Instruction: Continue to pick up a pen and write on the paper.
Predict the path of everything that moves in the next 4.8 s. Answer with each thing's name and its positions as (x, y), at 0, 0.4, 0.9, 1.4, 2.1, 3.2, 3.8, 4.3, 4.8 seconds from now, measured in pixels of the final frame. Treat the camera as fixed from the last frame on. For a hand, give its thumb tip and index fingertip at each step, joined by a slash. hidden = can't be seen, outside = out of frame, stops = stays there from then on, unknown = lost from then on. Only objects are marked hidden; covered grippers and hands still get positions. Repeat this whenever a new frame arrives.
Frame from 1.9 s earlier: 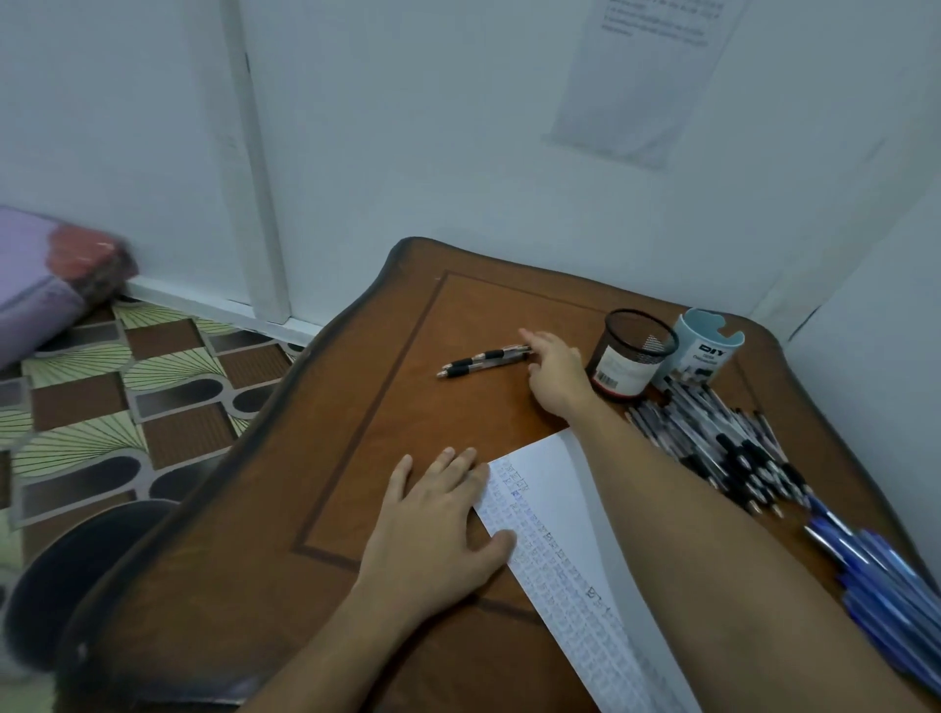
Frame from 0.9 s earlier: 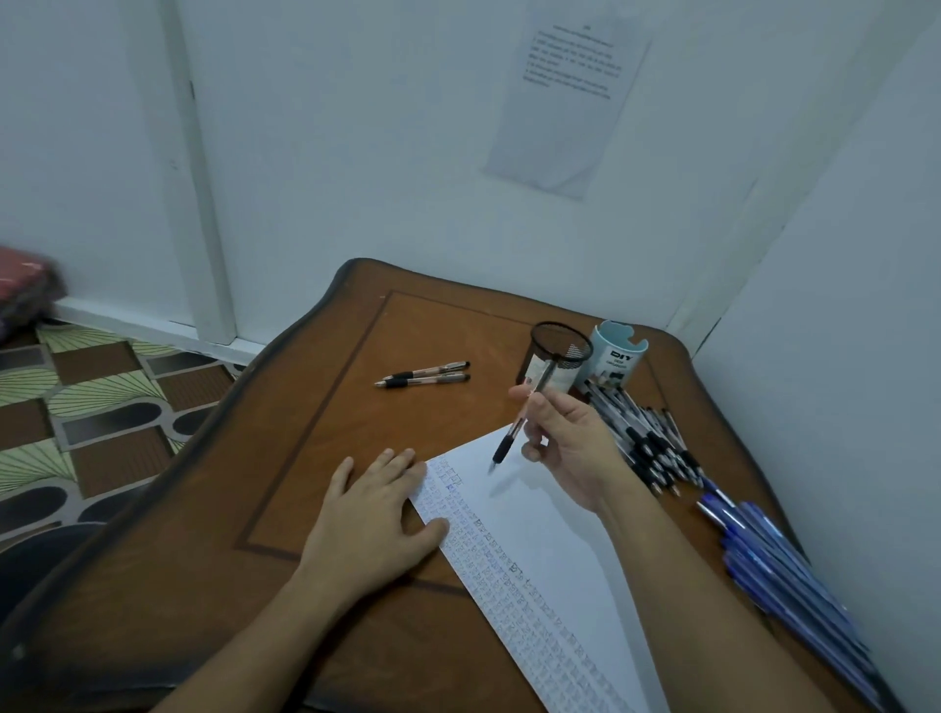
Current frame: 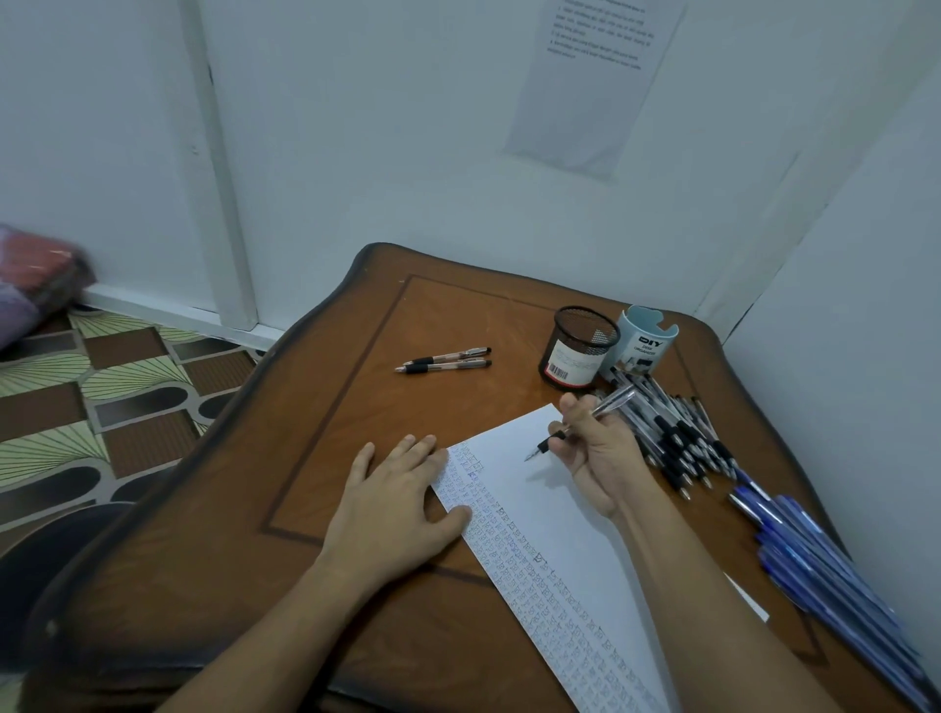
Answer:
clear pen with black grip: (581, 422) (554, 428) (537, 433) stops
right hand: (563, 397)/(576, 407) (510, 420)/(514, 435) (488, 449)/(517, 459) (486, 451)/(516, 455) (492, 448)/(521, 454) stops

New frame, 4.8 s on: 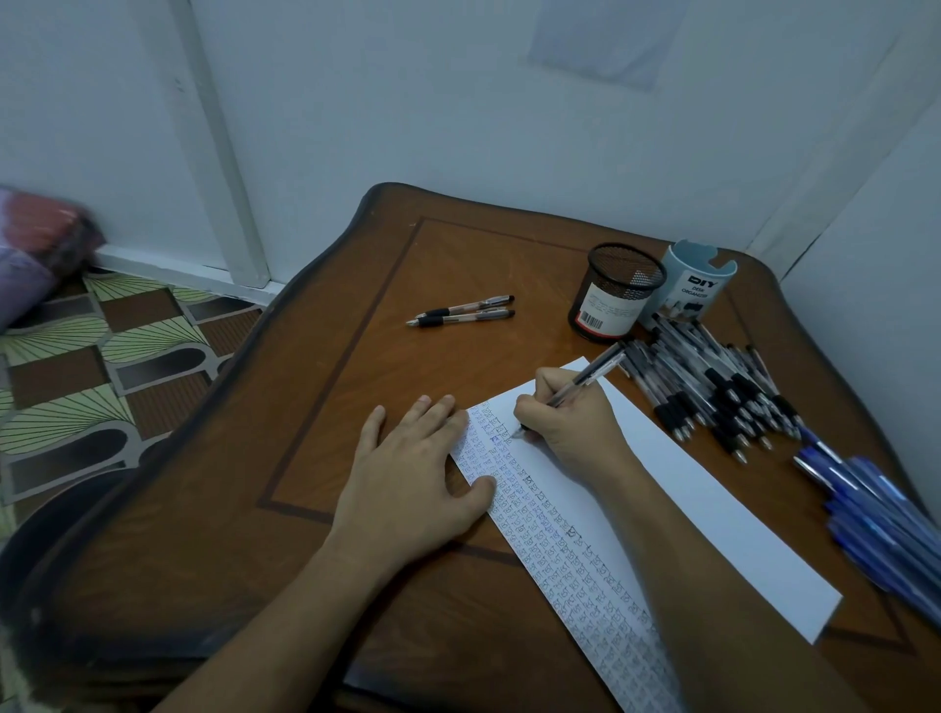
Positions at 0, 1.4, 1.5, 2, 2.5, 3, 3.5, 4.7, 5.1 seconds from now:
clear pen with black grip: (568, 390) (569, 388) (568, 386) (568, 388) (564, 385) (565, 388) (589, 380) (629, 393) (655, 372)
right hand: (517, 406)/(552, 419) (517, 407)/(550, 417) (518, 403)/(549, 416) (518, 407)/(553, 417) (519, 395)/(558, 412) (520, 399)/(557, 411) (537, 377)/(563, 401) (610, 372)/(610, 387) (654, 379)/(647, 354)

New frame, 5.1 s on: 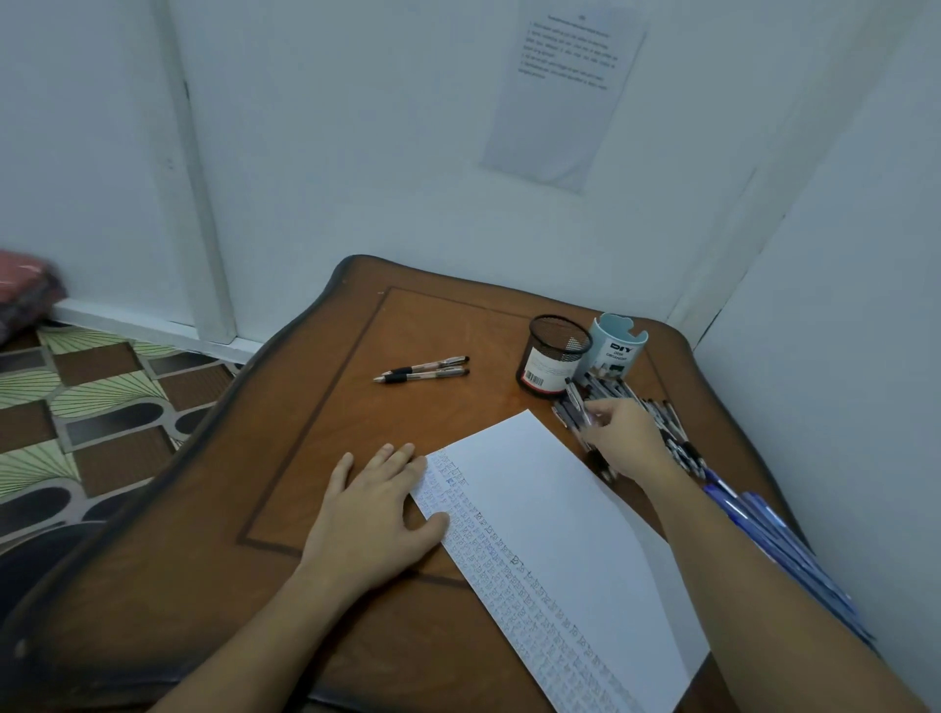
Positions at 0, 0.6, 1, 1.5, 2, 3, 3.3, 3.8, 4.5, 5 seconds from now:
clear pen with black grip: (423, 376) (423, 376) (436, 384) (532, 408) (522, 422) (505, 442) stops
left hand: (447, 510)/(430, 444) (442, 495)/(423, 438) (435, 491)/(425, 443) (432, 497)/(428, 448) stops
right hand: (583, 428)/(578, 407) (465, 385)/(456, 355) (476, 389)/(469, 387) (556, 357)/(547, 349) (544, 380)/(498, 401) (455, 455)/(488, 465) (460, 454)/(490, 462) stops

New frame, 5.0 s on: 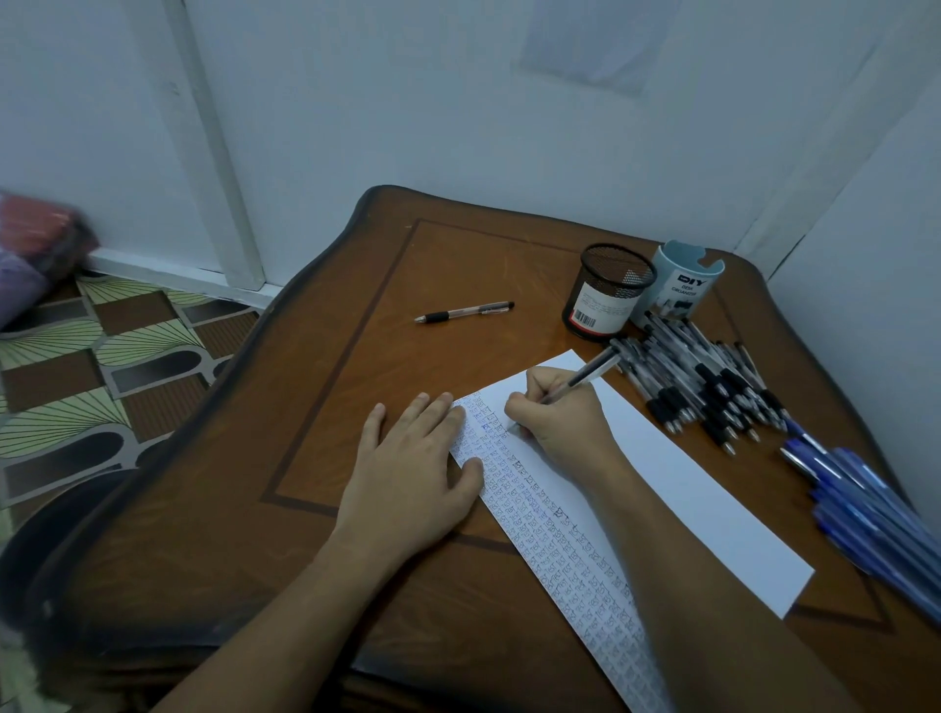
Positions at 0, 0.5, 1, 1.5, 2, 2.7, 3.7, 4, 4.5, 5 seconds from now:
clear pen with black grip: (563, 388) (566, 383) (592, 365) (659, 355) hidden hidden hidden hidden hidden hidden
clear pen with black grip: (465, 312) (465, 312) (465, 312) (465, 312) (465, 312) (608, 331) (583, 385) (572, 397) stops
left hand: (479, 456)/(468, 400) (477, 455)/(467, 399) (480, 459)/(466, 392) (478, 458)/(466, 392) (476, 448)/(465, 390) (475, 458)/(466, 397) (496, 474)/(466, 397) stops
right hand: (510, 402)/(546, 412) (572, 332)/(537, 344) (589, 333)/(561, 345) (671, 361)/(666, 339) (506, 317)/(492, 281) (621, 284)/(611, 273) (533, 366)/(545, 389) (504, 405)/(542, 415) (506, 412)/(546, 422) (511, 409)/(551, 417)

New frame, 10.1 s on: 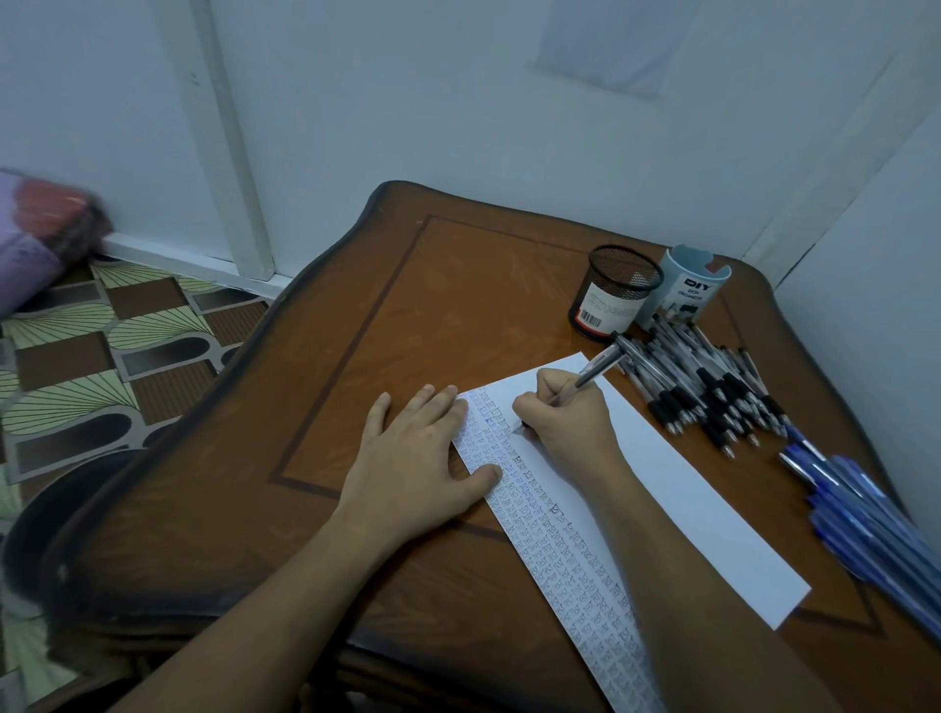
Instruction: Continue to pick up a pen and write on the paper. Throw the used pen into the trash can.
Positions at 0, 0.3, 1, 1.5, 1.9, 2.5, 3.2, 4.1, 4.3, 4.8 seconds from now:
clear pen with black grip: (568, 388) (568, 389) (571, 388) (570, 388) (570, 390) (572, 380) (517, 398) hidden hidden hidden
left hand: (500, 463)/(468, 388) (500, 462)/(468, 388) (500, 464)/(469, 387) (499, 466)/(468, 389) (498, 462)/(469, 388) (496, 458)/(466, 385) (411, 468)/(401, 406) outside (24, 456)/(20, 407) (405, 432)/(395, 382)
right hand: (523, 405)/(564, 410) (520, 405)/(561, 411) (522, 405)/(562, 413) (522, 405)/(562, 411) (524, 407)/(564, 413) (567, 341)/(544, 348) (489, 399)/(485, 379) (23, 437)/(55, 417) (111, 412)/(116, 408) (506, 386)/(501, 389)

